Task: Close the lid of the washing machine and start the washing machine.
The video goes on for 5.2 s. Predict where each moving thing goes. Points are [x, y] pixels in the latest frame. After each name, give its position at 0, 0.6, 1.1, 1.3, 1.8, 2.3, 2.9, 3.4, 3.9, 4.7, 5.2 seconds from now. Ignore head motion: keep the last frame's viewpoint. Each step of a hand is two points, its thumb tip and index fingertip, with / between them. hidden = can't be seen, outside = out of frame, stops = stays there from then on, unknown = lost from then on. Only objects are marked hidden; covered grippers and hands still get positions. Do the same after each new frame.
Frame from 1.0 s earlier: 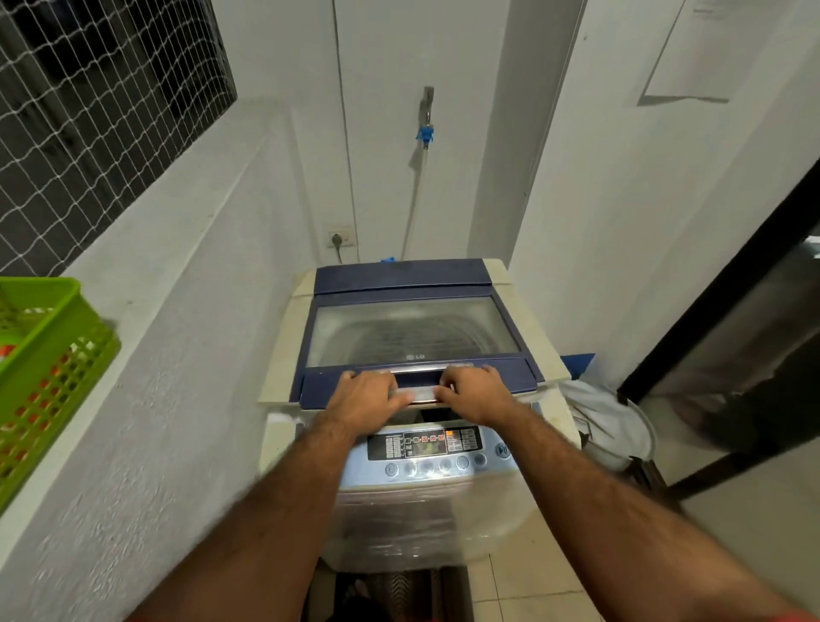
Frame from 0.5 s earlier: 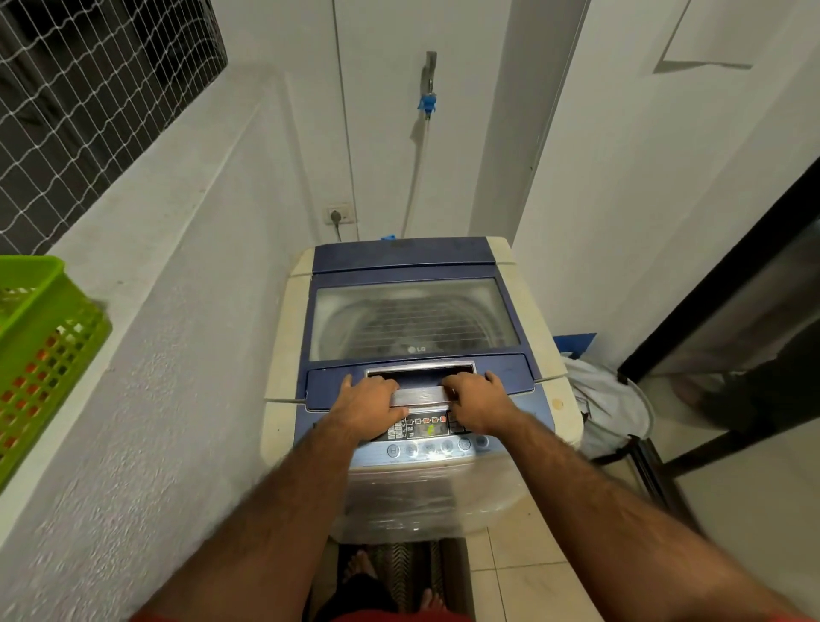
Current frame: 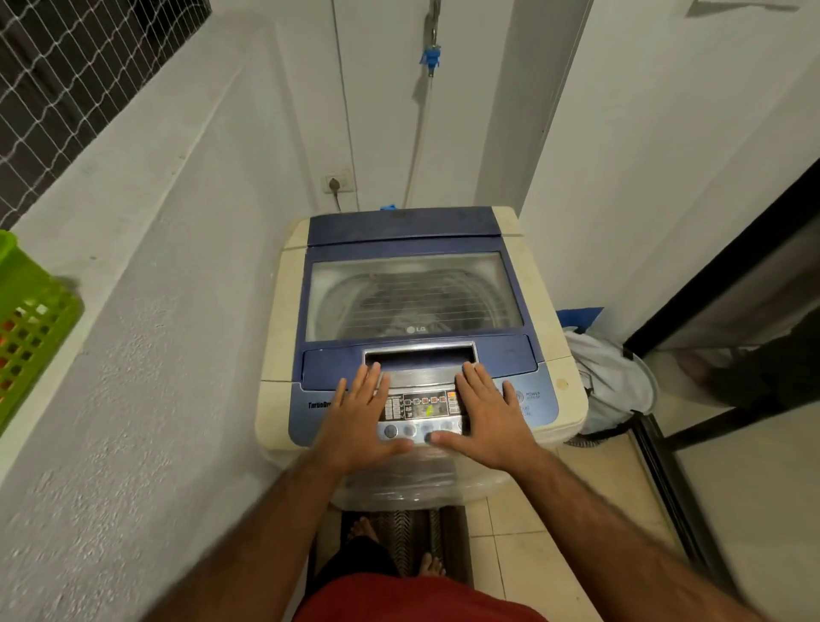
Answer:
left hand: [416, 439]/[386, 370] [418, 465]/[386, 375] [406, 484]/[369, 401] [404, 489]/[368, 405] [404, 495]/[370, 410] [405, 490]/[372, 406] [405, 490]/[372, 405] [411, 488]/[379, 403] [413, 470]/[380, 388] [407, 470]/[371, 387] [397, 464]/[361, 380]
right hand: [431, 431]/[460, 368] [436, 454]/[458, 387] [451, 510]/[473, 455] [441, 508]/[466, 444] [468, 503]/[492, 433] [475, 493]/[488, 420] [473, 495]/[488, 423] [479, 471]/[490, 479] [494, 476]/[510, 407] [456, 485]/[483, 429] [437, 469]/[467, 403]

